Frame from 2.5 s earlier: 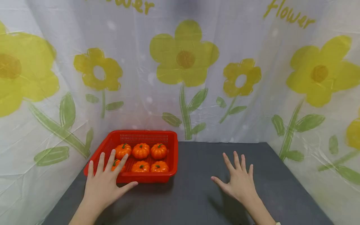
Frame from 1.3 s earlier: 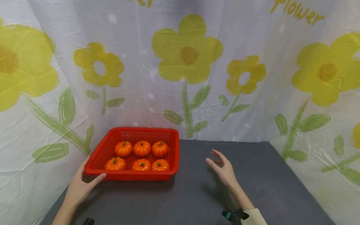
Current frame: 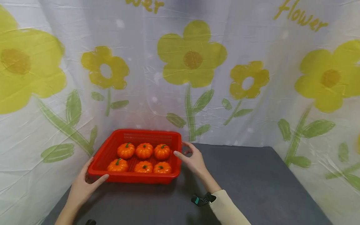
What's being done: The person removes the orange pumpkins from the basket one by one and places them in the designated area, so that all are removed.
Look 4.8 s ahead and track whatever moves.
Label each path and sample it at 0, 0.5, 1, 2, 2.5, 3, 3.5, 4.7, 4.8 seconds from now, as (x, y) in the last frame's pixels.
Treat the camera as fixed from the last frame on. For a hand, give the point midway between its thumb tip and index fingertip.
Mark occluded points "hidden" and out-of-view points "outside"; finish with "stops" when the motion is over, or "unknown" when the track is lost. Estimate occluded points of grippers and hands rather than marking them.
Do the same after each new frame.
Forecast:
small orange pumpkin: (163, 152) (163, 152) (163, 152) (163, 152) (163, 152) (161, 152) (161, 152) (158, 144) (159, 144)
right hand: (175, 146) (169, 144) (159, 140) (155, 143) (158, 147) (158, 153) (158, 154) (157, 145) (157, 144)

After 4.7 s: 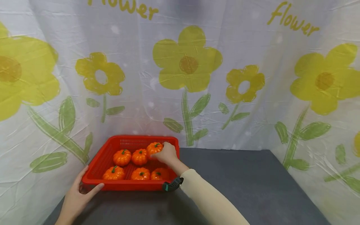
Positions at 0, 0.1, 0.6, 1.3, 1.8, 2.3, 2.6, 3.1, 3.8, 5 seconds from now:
small orange pumpkin: (155, 150) (155, 149) (165, 148) (199, 153) (212, 160) (216, 163) stops
right hand: (154, 150) (154, 149) (164, 148) (199, 154) (211, 160) (215, 161) (214, 162) (214, 162) (215, 160) (189, 145)

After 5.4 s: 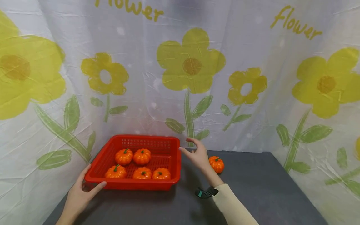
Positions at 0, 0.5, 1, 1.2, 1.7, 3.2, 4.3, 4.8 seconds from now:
right hand: (180, 143) (168, 140) (158, 136) (156, 136) (152, 142) (141, 151) (142, 155) (139, 156)

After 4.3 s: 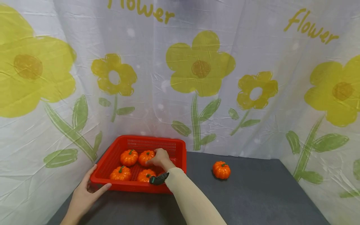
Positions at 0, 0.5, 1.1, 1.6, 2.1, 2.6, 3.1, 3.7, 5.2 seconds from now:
small orange pumpkin: (147, 158) (145, 157) (146, 151) (160, 152) (180, 159) (201, 163) (223, 164) (245, 167) (243, 172)
right hand: (147, 157) (144, 158) (146, 149) (161, 151) (180, 157) (202, 163) (223, 164) (245, 167) (243, 172)

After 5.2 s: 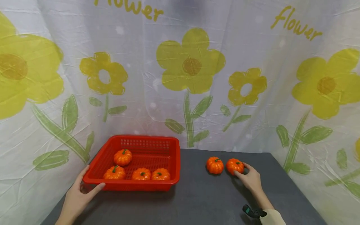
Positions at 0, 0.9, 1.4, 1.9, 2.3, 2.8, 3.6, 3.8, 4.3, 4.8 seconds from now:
right hand: (235, 167) (236, 167) (237, 160) (219, 154) (196, 152) (177, 147) (156, 137) (151, 135) (143, 137) (133, 145)

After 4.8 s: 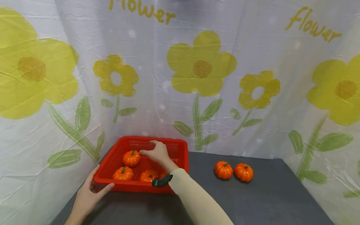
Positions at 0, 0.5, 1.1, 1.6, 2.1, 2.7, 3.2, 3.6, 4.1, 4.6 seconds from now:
small orange pumpkin: (132, 158) (132, 158) (132, 158) (132, 158) (131, 158) (131, 158) (132, 156) (132, 154) (137, 154) (156, 154)
right hand: (142, 146) (135, 151) (132, 154) (131, 156) (132, 156) (131, 156) (132, 155) (132, 153) (137, 152) (155, 153)

